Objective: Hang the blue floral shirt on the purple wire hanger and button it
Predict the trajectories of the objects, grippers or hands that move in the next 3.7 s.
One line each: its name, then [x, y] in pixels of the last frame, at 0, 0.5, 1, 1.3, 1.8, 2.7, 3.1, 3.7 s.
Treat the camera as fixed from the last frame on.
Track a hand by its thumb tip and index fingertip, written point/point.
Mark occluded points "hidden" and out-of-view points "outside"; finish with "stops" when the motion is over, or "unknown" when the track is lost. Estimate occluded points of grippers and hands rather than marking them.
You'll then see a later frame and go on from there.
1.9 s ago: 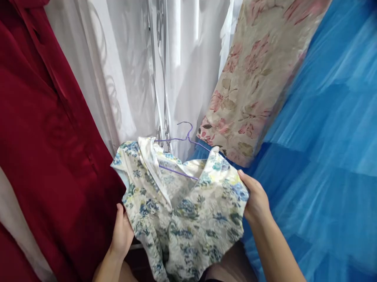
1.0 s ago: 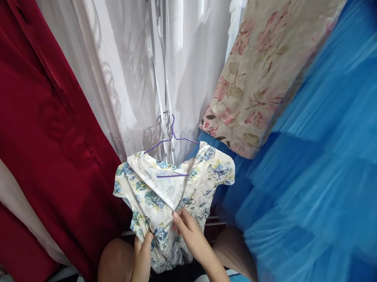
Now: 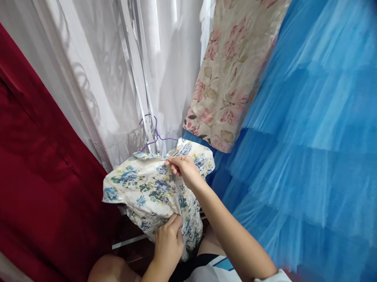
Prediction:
blue floral shirt: [165, 194] [165, 198] [171, 184] [176, 187] [184, 225] [175, 213] [162, 194] [173, 196]
left hand: [175, 232]/[185, 229] [163, 186]/[163, 176] [120, 149]/[123, 150] [123, 175]/[124, 177] [175, 198]/[180, 198] [135, 214]/[135, 214] [123, 160]/[125, 161] [136, 158]/[138, 161]
right hand: [169, 157]/[167, 166] [167, 154]/[164, 164] [165, 169]/[166, 179] [171, 177]/[171, 186] [195, 198]/[193, 209] [184, 173]/[186, 173] [173, 164]/[178, 170] [205, 167]/[203, 150]

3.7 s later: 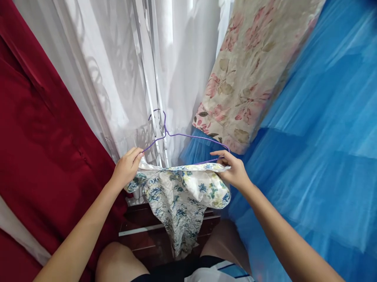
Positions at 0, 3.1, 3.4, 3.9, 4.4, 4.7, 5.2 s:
blue floral shirt: [178, 196] [150, 202] [149, 201] [154, 202] [154, 201] [154, 197] [154, 193]
right hand: [215, 168]/[213, 150] [171, 209]/[173, 215] [167, 210]/[173, 220] [169, 213]/[170, 224] [166, 216]/[172, 227] [163, 216]/[166, 225] [158, 174]/[161, 185]

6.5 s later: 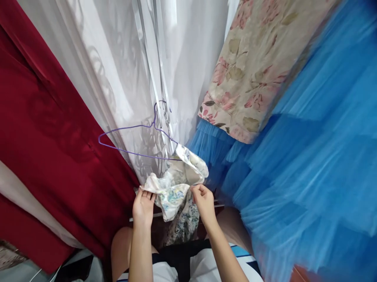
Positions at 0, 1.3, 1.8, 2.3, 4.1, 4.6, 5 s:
blue floral shirt: [178, 196] [177, 190] [163, 172] [172, 180] [181, 184] [184, 189] [174, 186]
purple wire hanger: [151, 137] [151, 137] [151, 137] [151, 137] [190, 121] [169, 133] [173, 132]
left hand: [144, 188]/[146, 188] [145, 183]/[145, 182] [116, 154]/[117, 148] [128, 141]/[126, 135] unknown
right hand: [190, 188]/[193, 197] [188, 138]/[188, 141] [184, 145]/[179, 143] [198, 142]/[196, 147] [242, 148]/[232, 147] [239, 146]/[231, 145] [181, 198]/[181, 209]

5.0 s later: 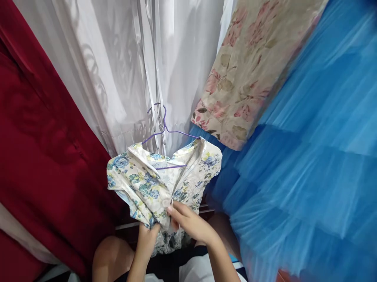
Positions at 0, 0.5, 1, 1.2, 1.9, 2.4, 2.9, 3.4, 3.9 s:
blue floral shirt: [165, 192] [165, 190] [171, 188] [174, 183] [172, 187] [170, 174] [182, 187] [192, 222] [183, 228]
left hand: [159, 221]/[153, 205] [164, 224]/[159, 207] [163, 215]/[148, 207] [173, 207]/[173, 207] [172, 190]/[170, 183] [141, 136]/[142, 137] [147, 181]/[149, 184] [190, 201]/[194, 206] [167, 232]/[167, 230]
right hand: [172, 205]/[172, 217] [171, 198]/[174, 209] [171, 205]/[175, 214] [172, 195]/[173, 203] [171, 147]/[173, 153] [169, 157]/[174, 163] [194, 174]/[194, 178] [204, 194]/[194, 200] [191, 203]/[189, 205]

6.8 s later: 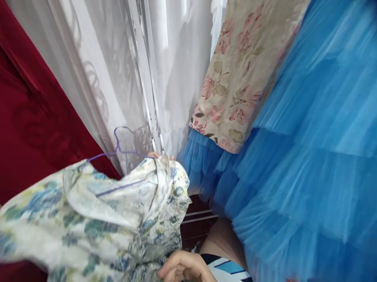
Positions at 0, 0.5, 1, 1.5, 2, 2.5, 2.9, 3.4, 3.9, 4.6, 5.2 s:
blue floral shirt: hidden hidden [150, 199] [156, 190] [165, 186] [167, 186] [157, 189] [162, 187] [157, 189] [157, 181] [178, 226]
right hand: outside/[158, 271] outside/[156, 281] [164, 206]/[165, 209] [162, 214]/[166, 221] [171, 211]/[170, 215] [170, 212]/[172, 206] [171, 210]/[170, 214] [176, 209]/[176, 213] [154, 152]/[155, 160] [160, 181]/[162, 187] [182, 226]/[181, 220]

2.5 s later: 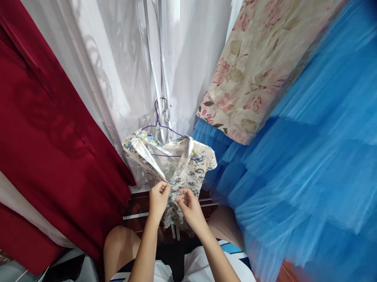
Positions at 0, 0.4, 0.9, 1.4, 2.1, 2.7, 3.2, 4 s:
blue floral shirt: [174, 174] [166, 176] [172, 174] [169, 176] [165, 168] [187, 211] [216, 208] [167, 176]
left hand: [170, 185]/[170, 189] [177, 182]/[178, 187] [161, 128]/[163, 133] [165, 144]/[169, 148] [109, 143]/[100, 144] [182, 193]/[180, 197] [195, 219]/[195, 210] [121, 153]/[124, 150]
right hand: [177, 198]/[179, 193] [179, 196]/[178, 200] [184, 195]/[184, 199] [166, 138]/[166, 147] [169, 168]/[172, 174] [190, 211]/[188, 206] [221, 172]/[218, 174] [187, 139]/[186, 142]

